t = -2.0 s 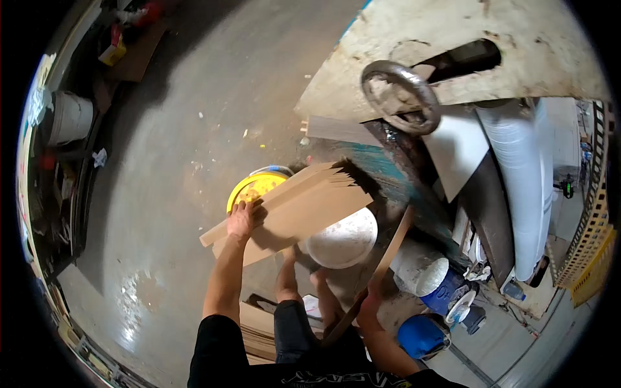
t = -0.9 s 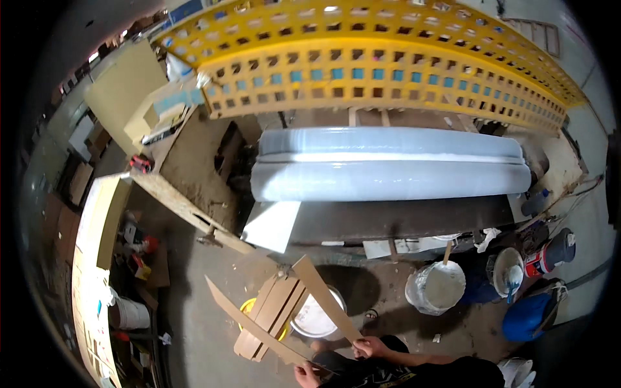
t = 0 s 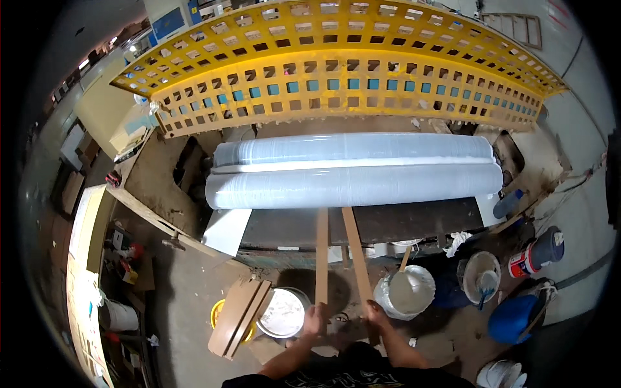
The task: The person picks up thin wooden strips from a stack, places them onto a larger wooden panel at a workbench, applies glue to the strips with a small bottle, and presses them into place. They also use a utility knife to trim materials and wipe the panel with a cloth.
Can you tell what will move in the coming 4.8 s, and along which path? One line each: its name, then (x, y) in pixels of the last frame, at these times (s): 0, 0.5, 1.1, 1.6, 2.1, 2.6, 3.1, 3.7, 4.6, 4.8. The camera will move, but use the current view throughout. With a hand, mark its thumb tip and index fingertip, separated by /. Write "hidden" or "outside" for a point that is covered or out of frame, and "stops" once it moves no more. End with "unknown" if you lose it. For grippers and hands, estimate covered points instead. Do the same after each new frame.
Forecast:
pointed wooden veneer strip: (322, 262) (302, 266) (301, 237) (328, 209) hidden hidden hidden hidden hidden hidden
square-ended wooden veneer strip: (357, 262) (349, 262) (330, 243) (352, 216) hidden hidden hidden hidden hidden hidden
pointed wooden veneer strip: hidden hidden hidden hidden (239, 315) (244, 318) (230, 311) (214, 323) (351, 272) (347, 284)
square-ended wooden veneer strip: hidden hidden hidden hidden (248, 320) (251, 321) (258, 334) (317, 356) (380, 279) (376, 287)
left hand: (322, 304)/(328, 307) (297, 317)/(303, 323) (289, 261)/(289, 261) (250, 354)/(251, 354) (228, 328)/(223, 324) (228, 327)/(228, 324) (214, 332)/(213, 330) (235, 349)/(234, 349) (348, 304)/(350, 300) (343, 344)/(344, 342)
right hand: (370, 306)/(369, 305) (357, 317)/(356, 321) (334, 252)/(333, 257) (316, 334)/(318, 334) (254, 309)/(247, 305) (259, 307)/(253, 304) (268, 320)/(268, 316) (342, 362)/(346, 358) (381, 309)/(378, 307) (370, 343)/(368, 341)

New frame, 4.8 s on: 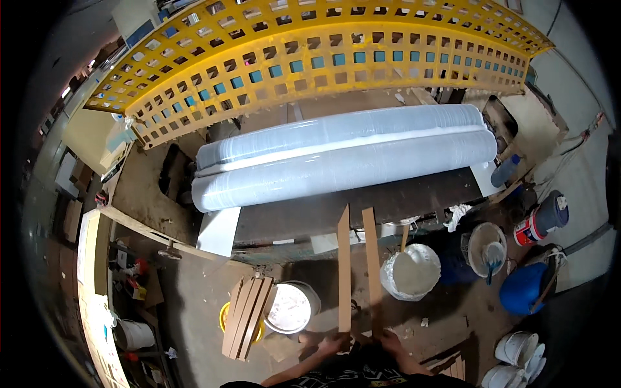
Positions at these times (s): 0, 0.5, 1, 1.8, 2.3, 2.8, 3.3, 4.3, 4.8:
pointed wooden veneer strip: (343, 272) (347, 226) (262, 108) stops
square-ended wooden veneer strip: (373, 272) (370, 225) (291, 111) stops
left hand: (348, 334)/(350, 332) (354, 255)/(354, 254) (291, 362)/(293, 365) outside outside (177, 377)/(180, 377) (137, 295)/(140, 295) (177, 151)/(179, 152) (238, 126)/(244, 126)
right hand: (375, 330)/(373, 327) (380, 248)/(378, 247) (377, 333)/(376, 328) (237, 369)/(241, 366) (214, 365)/(217, 364) (188, 319)/(188, 319) (186, 305)/(191, 305) (197, 215)/(204, 212) (197, 189)/(203, 197)

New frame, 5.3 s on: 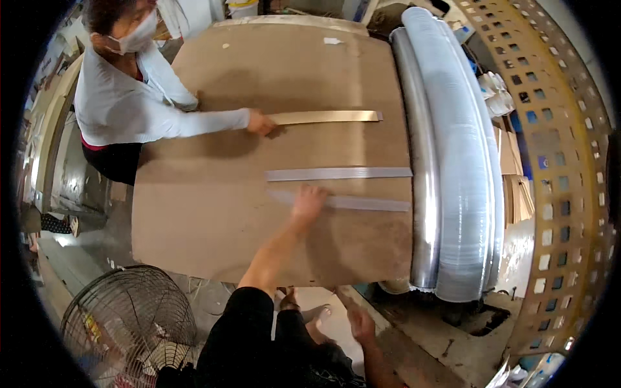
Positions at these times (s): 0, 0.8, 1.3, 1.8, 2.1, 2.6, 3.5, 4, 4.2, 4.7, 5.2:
pointed wooden veneer strip: (343, 203) (338, 261) (327, 333) outside outside outside (486, 384) stops
square-ended wooden veneer strip: (340, 174) (323, 181) (404, 244) outside outside outside outside outside outside outside (507, 364)
left hand: (319, 205)/(322, 189) (334, 265)/(333, 251) (324, 322)/(318, 316) outside outside outside (488, 376)/(490, 372) (494, 387)/(494, 387) outside outside (509, 359)/(500, 363)
right hand: (350, 315)/(354, 310) (336, 193)/(338, 172) (395, 266)/(410, 233) unknown

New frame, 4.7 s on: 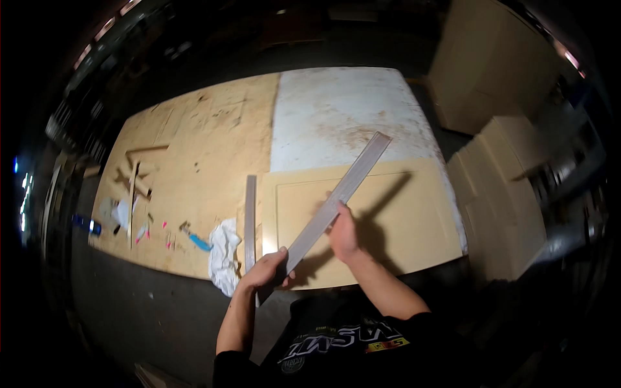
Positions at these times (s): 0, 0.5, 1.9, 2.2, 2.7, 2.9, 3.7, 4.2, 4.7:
square-ended wooden veneer strip: (325, 215) (201, 285) (254, 213) (282, 207) (288, 218) (288, 219) (280, 221) (217, 248) (211, 258)
small white glue bottle: hidden hidden (438, 211) (451, 196) (443, 185) (441, 185) (440, 183) (316, 202) hidden
left hand: (282, 246)/(294, 266) (213, 314)/(232, 306) (246, 250)/(265, 256) (265, 248)/(282, 256) (273, 262)/(290, 278) (273, 262)/(290, 278) (267, 271)/(285, 286) (225, 295)/(246, 299) (228, 319)/(221, 314)
right hand: (338, 201)/(327, 201) (261, 225)/(260, 221) (441, 211)/(436, 206) (455, 194)/(451, 191) (440, 182)/(439, 182) (438, 182)/(439, 182) (441, 181)/(441, 180) (317, 206)/(310, 198) (234, 244)/(233, 235)

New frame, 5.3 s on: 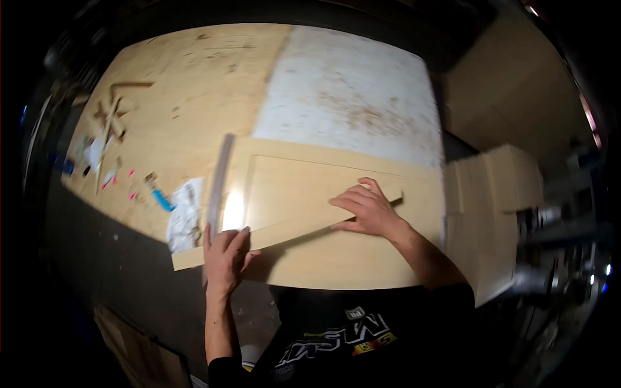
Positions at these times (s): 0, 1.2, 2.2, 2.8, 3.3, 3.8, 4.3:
square-ended wooden veneer strip: (291, 229) (339, 195) (332, 193) (341, 194) (329, 188) (348, 191) (353, 179)
left hand: (257, 251)/(246, 229) (298, 211)/(283, 188) (308, 209)/(288, 192) (309, 202)/(287, 184) (270, 172)/(243, 159) (252, 175)/(237, 161) (271, 179)/(253, 160)
right hand: (337, 224)/(335, 201) (386, 203)/(389, 187) (388, 201)/(389, 185) (369, 183)/(371, 160) (403, 168)/(413, 149) (282, 196)/(287, 164) (408, 165)/(420, 150)

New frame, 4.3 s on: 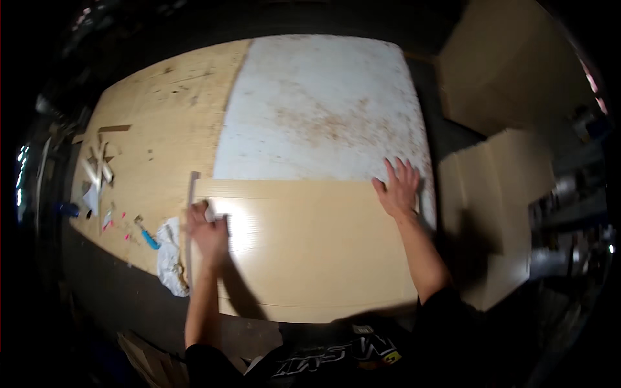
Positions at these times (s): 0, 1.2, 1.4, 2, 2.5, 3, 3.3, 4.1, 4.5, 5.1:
pointed wooden veneer strip: (190, 218) (190, 218) (190, 218) (190, 218) (190, 218) (190, 218) (190, 218) (190, 218) (197, 240) (164, 261)
square-ended wooden veneer strip: (309, 206) (305, 215) (307, 217) (300, 215) (304, 210) (298, 216) (296, 214) (303, 210) (295, 211) hidden
left hand: (230, 215)/(210, 200) (212, 212)/(197, 199) (211, 211)/(198, 196) (330, 196)/(311, 175) (216, 211)/(201, 201) (204, 215)/(194, 203) (206, 213)/(196, 201) (235, 230)/(219, 214) (192, 264)/(185, 257) (156, 280)/(147, 266)
right hand: (374, 179)/(387, 159) (275, 215)/(277, 192) (378, 174)/(387, 159) (388, 172)/(393, 159) (378, 175)/(383, 161) (297, 207)/(297, 186) (381, 175)/(387, 160) (383, 176)/(386, 163) (371, 224)/(378, 212) (203, 282)/(190, 268)

